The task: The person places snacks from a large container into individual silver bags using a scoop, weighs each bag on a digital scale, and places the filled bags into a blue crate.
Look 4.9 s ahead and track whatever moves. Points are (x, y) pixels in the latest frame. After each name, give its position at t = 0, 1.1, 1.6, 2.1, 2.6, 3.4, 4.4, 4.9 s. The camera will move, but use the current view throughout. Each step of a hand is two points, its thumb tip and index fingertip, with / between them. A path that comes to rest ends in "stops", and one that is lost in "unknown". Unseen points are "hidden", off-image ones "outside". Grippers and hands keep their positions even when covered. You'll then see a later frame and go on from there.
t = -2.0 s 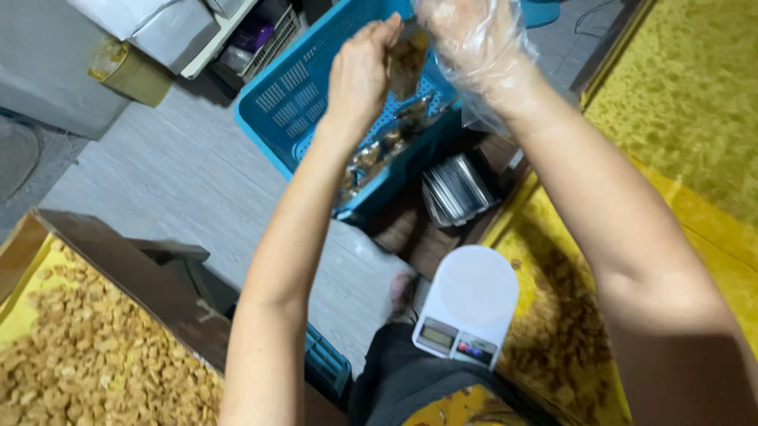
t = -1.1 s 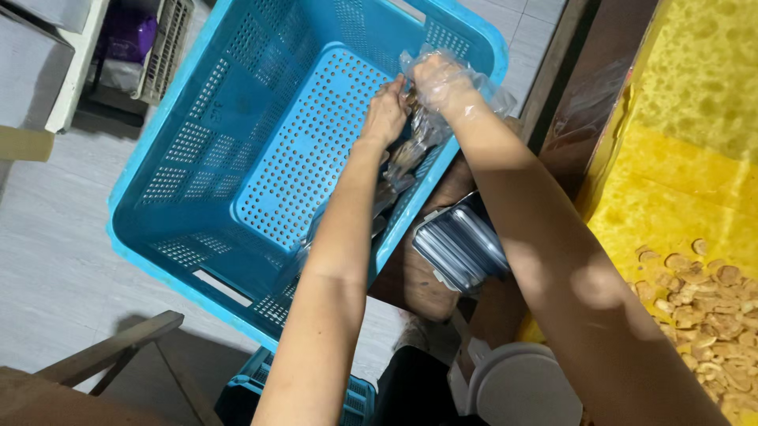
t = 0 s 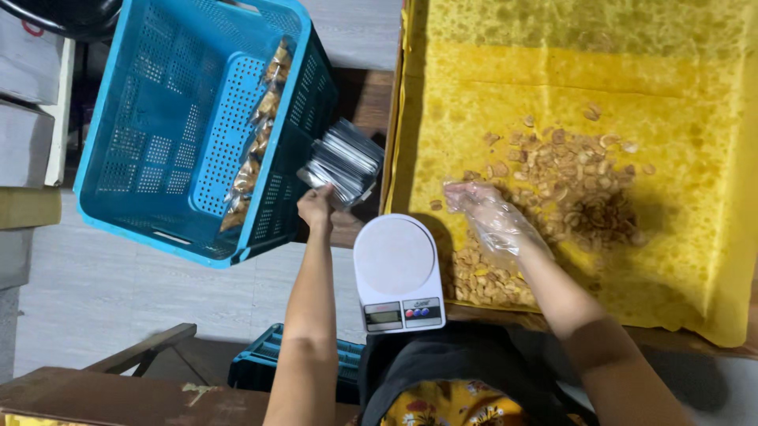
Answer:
silver snack pouch: (328, 186) (548, 174) (516, 189) (533, 196) (601, 225) (542, 201) (566, 206) (563, 214)
left hand: (330, 188)/(329, 197) (541, 222)/(547, 211) (523, 224)/(530, 212) (516, 233)/(511, 188) (458, 175)/(438, 147) (465, 183)/(466, 180) (469, 175)/(472, 185) (534, 228)/(540, 217)
right hand: (453, 197)/(445, 188) (551, 224)/(537, 219) (538, 215)/(536, 223) (540, 211)/(537, 219) (674, 239)/(634, 224) (647, 231)/(606, 224) (674, 245)/(665, 260) (561, 239)/(563, 213)

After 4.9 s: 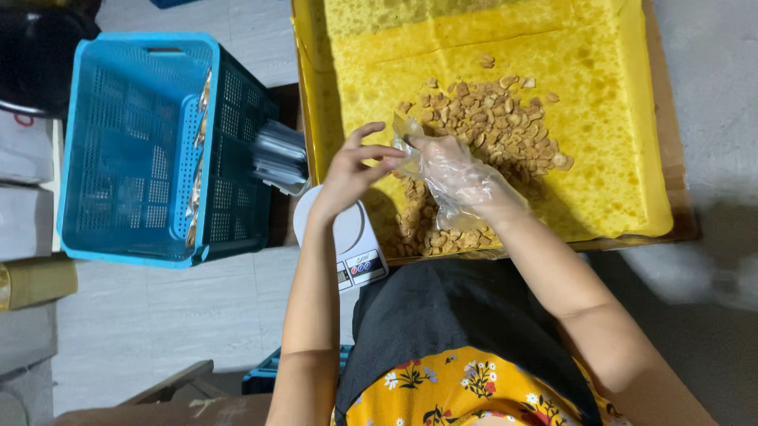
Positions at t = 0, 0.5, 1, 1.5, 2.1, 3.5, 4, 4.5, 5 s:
silver snack pouch: (406, 142) (403, 155) (453, 170) (461, 172) (367, 132) (364, 144) (383, 146) (412, 141) (406, 150)
left hand: (383, 160)/(389, 150) (381, 166)/(404, 136) (433, 176)/(465, 151) (437, 182)/(470, 158) (343, 160)/(369, 115) (336, 161)/(360, 119) (356, 162)/(382, 122) (387, 155)/(413, 121) (382, 161)/(405, 127)
right hand: (407, 163)/(411, 143) (455, 118)/(434, 119) (446, 126)/(427, 125) (454, 113)/(434, 106) (395, 119)/(389, 118) (425, 230)/(409, 222) (386, 211)/(383, 202) (453, 219)/(439, 199) (475, 209)/(485, 167)

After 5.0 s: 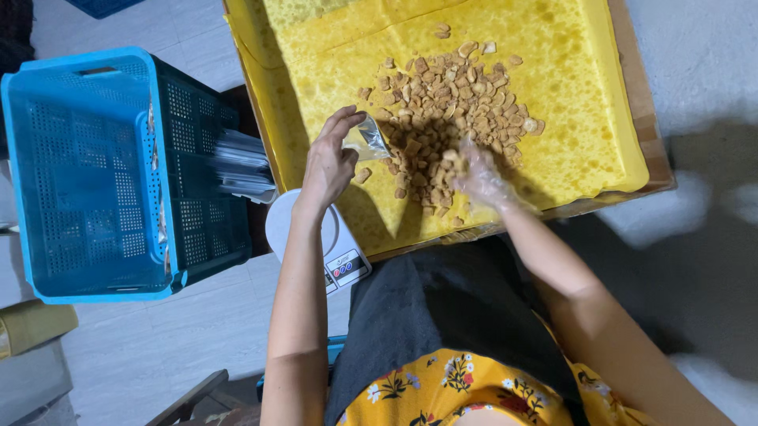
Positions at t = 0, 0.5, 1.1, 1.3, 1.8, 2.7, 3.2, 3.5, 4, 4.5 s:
silver snack pouch: (368, 140) (376, 141) (387, 136) (412, 135) (429, 116) (393, 132) (395, 141) (406, 136) (422, 131) (396, 154)
left hand: (345, 155)/(362, 116) (353, 161)/(371, 119) (363, 158)/(381, 109) (398, 146)/(406, 103) (424, 133)/(419, 91) (377, 145)/(381, 103) (380, 155)/(385, 118) (389, 157)/(394, 115) (423, 146)/(424, 105) (384, 165)/(393, 131)
right hand: (454, 185)/(459, 140) (433, 184)/(424, 140) (433, 154)/(442, 118) (462, 94)/(441, 80) (490, 96)/(447, 62) (439, 198)/(448, 164) (446, 205)/(447, 185) (464, 145)/(452, 131) (444, 106)/(438, 79) (509, 172)/(494, 142)

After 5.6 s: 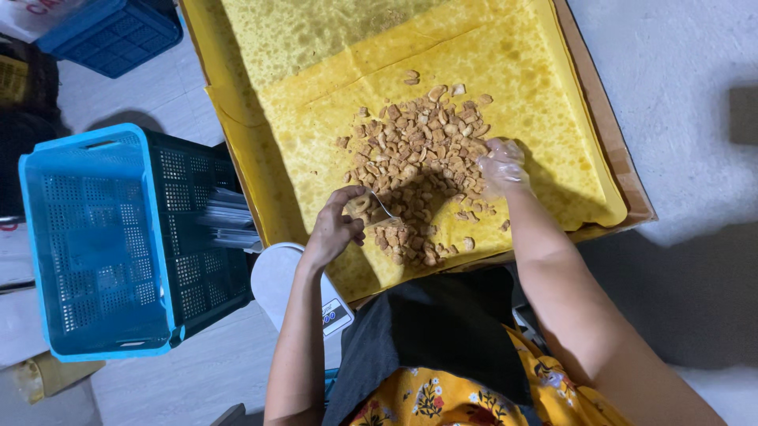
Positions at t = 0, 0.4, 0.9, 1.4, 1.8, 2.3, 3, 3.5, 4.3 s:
silver snack pouch: (371, 211) (394, 193) (414, 178) (391, 190) (369, 209) (389, 191) (394, 195) (375, 216) (379, 218)
left hand: (359, 224)/(364, 193) (391, 210)/(386, 170) (420, 196)/(414, 161) (386, 205)/(391, 169) (364, 224)/(365, 191) (381, 211)/(379, 171) (380, 215)/(389, 175) (361, 234)/(365, 196) (364, 232)/(369, 198)
right hand: (481, 159)/(488, 149) (488, 121)/(468, 122) (421, 137)/(414, 131) (520, 75)/(514, 87) (458, 153)/(465, 134) (436, 129)/(421, 118) (415, 170)/(398, 136) (442, 185)/(437, 172) (426, 241)/(426, 216)

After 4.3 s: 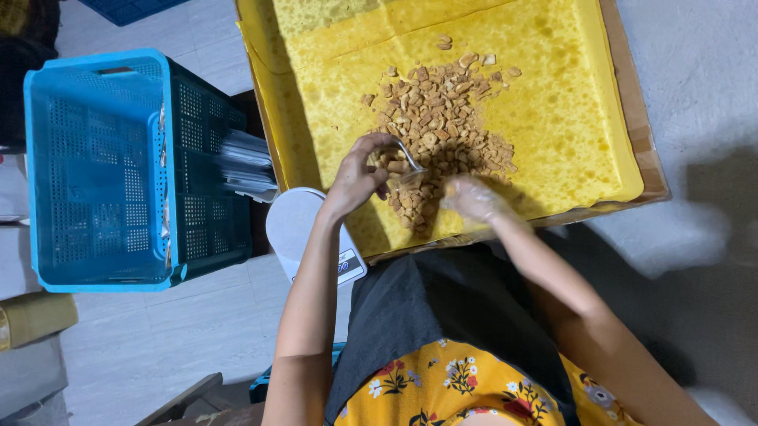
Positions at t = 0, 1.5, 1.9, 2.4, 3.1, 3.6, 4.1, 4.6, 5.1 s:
silver snack pouch: (398, 164) (258, 213) (221, 247) (211, 247) (237, 196) (262, 109) (294, 91) (288, 90) (288, 80)
left hand: (382, 175)/(390, 141) (240, 235)/(229, 190) (205, 259)/(182, 230) (182, 251)/(171, 256) (216, 193)/(212, 189) (216, 56)/(202, 53) (271, 95)/(234, 65) (232, 43)/(215, 54) (326, 127)/(286, 84)
right hand: (438, 199)/(439, 177) (344, 168)/(341, 157) (286, 207)/(281, 201) (309, 192)/(307, 187) (334, 200)/(332, 195) (362, 149)/(340, 165) (369, 153)/(349, 156) (381, 127)/(348, 128) (384, 121)/(349, 121)

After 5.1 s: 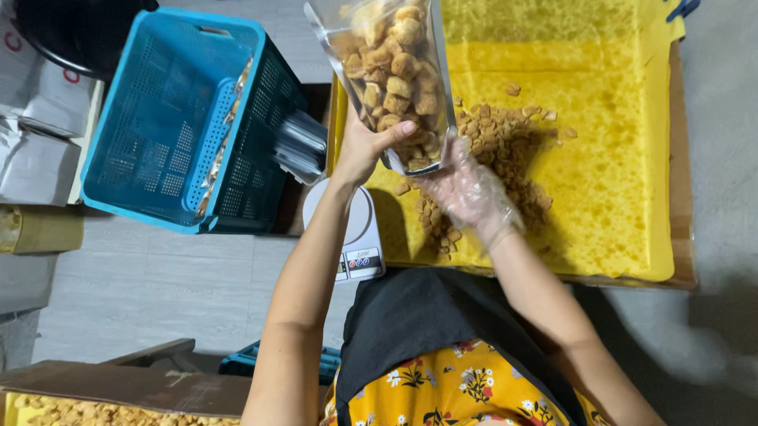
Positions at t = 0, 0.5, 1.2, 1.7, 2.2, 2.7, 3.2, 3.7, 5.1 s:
silver snack pouch: (391, 77) (387, 88) (405, 67) (354, 84) (367, 93) (381, 97) (428, 97) (454, 129) (398, 211)
left hand: (412, 128)/(382, 81) (399, 137)/(390, 99) (422, 124)/(404, 82) (386, 145)/(370, 109) (388, 144)/(374, 118) (400, 145)/(384, 117) (432, 156)/(418, 106) (441, 186)/(435, 134) (374, 161)/(371, 136)
right hand: (464, 138)/(428, 130) (500, 127)/(479, 124) (492, 142)/(438, 132) (510, 129)/(494, 123) (419, 161)/(418, 156) (470, 76)/(469, 61) (495, 22)/outside (572, 136)/(524, 78) (415, 155)/(409, 152)

